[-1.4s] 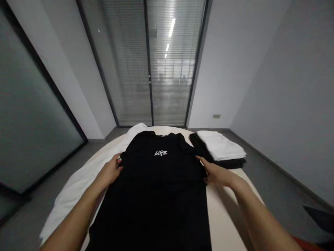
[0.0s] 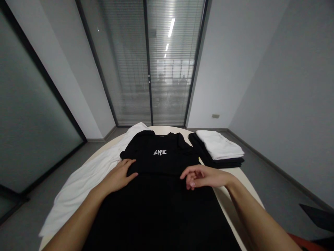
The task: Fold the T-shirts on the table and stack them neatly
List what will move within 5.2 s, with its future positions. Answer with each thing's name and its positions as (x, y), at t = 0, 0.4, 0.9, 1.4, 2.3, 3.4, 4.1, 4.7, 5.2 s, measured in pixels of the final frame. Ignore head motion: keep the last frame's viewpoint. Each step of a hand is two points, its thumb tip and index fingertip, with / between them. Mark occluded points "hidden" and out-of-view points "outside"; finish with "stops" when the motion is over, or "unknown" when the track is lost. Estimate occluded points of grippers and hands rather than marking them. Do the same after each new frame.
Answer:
left hand: (137, 172)/(136, 161) (140, 182)/(145, 165) outside/(200, 239) outside/(205, 247) (125, 140)/(126, 137) (114, 142)/(116, 141) (135, 147)/(130, 139) (156, 156)/(153, 149) (159, 158)/(155, 149)
right hand: (190, 187)/(180, 182) (178, 197)/(171, 186) (183, 164)/(181, 164) (179, 167)/(175, 161) (169, 161)/(171, 155) (168, 163)/(169, 156) outside/(102, 246) (173, 155)/(173, 152) (195, 144)/(195, 138)

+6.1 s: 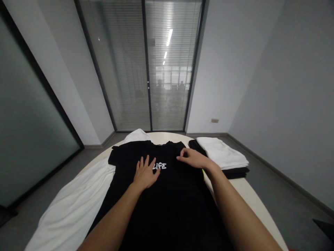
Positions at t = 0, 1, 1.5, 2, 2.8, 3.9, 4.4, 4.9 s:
right hand: (177, 157)/(181, 158) (201, 167)/(195, 164) (196, 166)/(195, 163) (191, 153)/(188, 151) (184, 144)/(182, 144) (175, 148)/(179, 145) (189, 164)/(190, 160) (205, 169)/(193, 161)

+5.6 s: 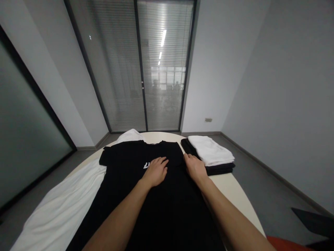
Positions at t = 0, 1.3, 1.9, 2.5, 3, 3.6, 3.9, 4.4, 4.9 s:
black T-shirt with LIFE print: (149, 195) (147, 193) (147, 193) (147, 192) (145, 192) (143, 193) (140, 194) stops
left hand: (166, 167)/(169, 160) (172, 174)/(171, 161) unknown
right hand: (190, 162)/(186, 159) (178, 165)/(181, 158) (187, 163)/(190, 164) (178, 162)/(180, 159) (166, 172)/(165, 162) (166, 183)/(170, 185) (162, 180)/(160, 179) (168, 203)/(163, 202) (175, 223)/(162, 214)

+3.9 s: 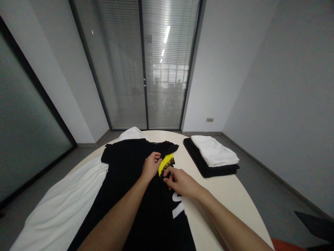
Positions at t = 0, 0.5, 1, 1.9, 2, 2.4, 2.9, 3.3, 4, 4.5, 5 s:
black T-shirt with LIFE print: (142, 193) (142, 194) (142, 194) (141, 195) (142, 195) (141, 195) (141, 195) (142, 194) (143, 188) (143, 187) (142, 185)
right hand: (165, 180)/(163, 179) (172, 204)/(166, 202) (179, 225)/(165, 215) outside unknown

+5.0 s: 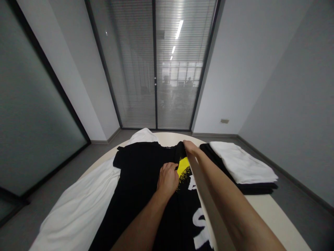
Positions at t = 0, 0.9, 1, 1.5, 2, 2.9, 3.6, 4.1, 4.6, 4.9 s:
black T-shirt with LIFE print: (156, 197) (156, 198) (156, 199) (155, 205) (154, 209) (153, 209) (154, 214) (153, 211) stops
left hand: (175, 171)/(180, 166) (177, 172)/(179, 163) (176, 171)/(178, 162) (177, 173)/(178, 164) (177, 202)/(185, 200) (185, 239)/(186, 241) outside outside outside outside

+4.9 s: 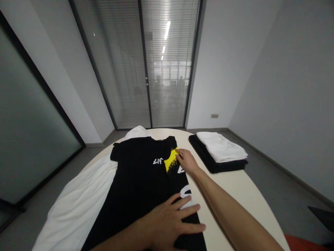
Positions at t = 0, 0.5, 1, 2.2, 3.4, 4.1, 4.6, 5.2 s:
black T-shirt with LIFE print: (148, 190) (150, 192) (150, 192) (149, 191) (149, 193) (150, 192) (157, 192) (168, 192)
left hand: outside/(207, 228) outside/(214, 232) (174, 201)/(178, 187) (172, 204)/(173, 204) (171, 210)/(171, 206) outside/(203, 250) outside (203, 214)/(203, 206)
right hand: (177, 154)/(175, 150) (179, 154)/(177, 148) (176, 156)/(174, 150) (171, 159)/(168, 155) (172, 158)/(170, 157) (179, 151)/(177, 148) (184, 151)/(180, 148) (185, 150)/(184, 148)

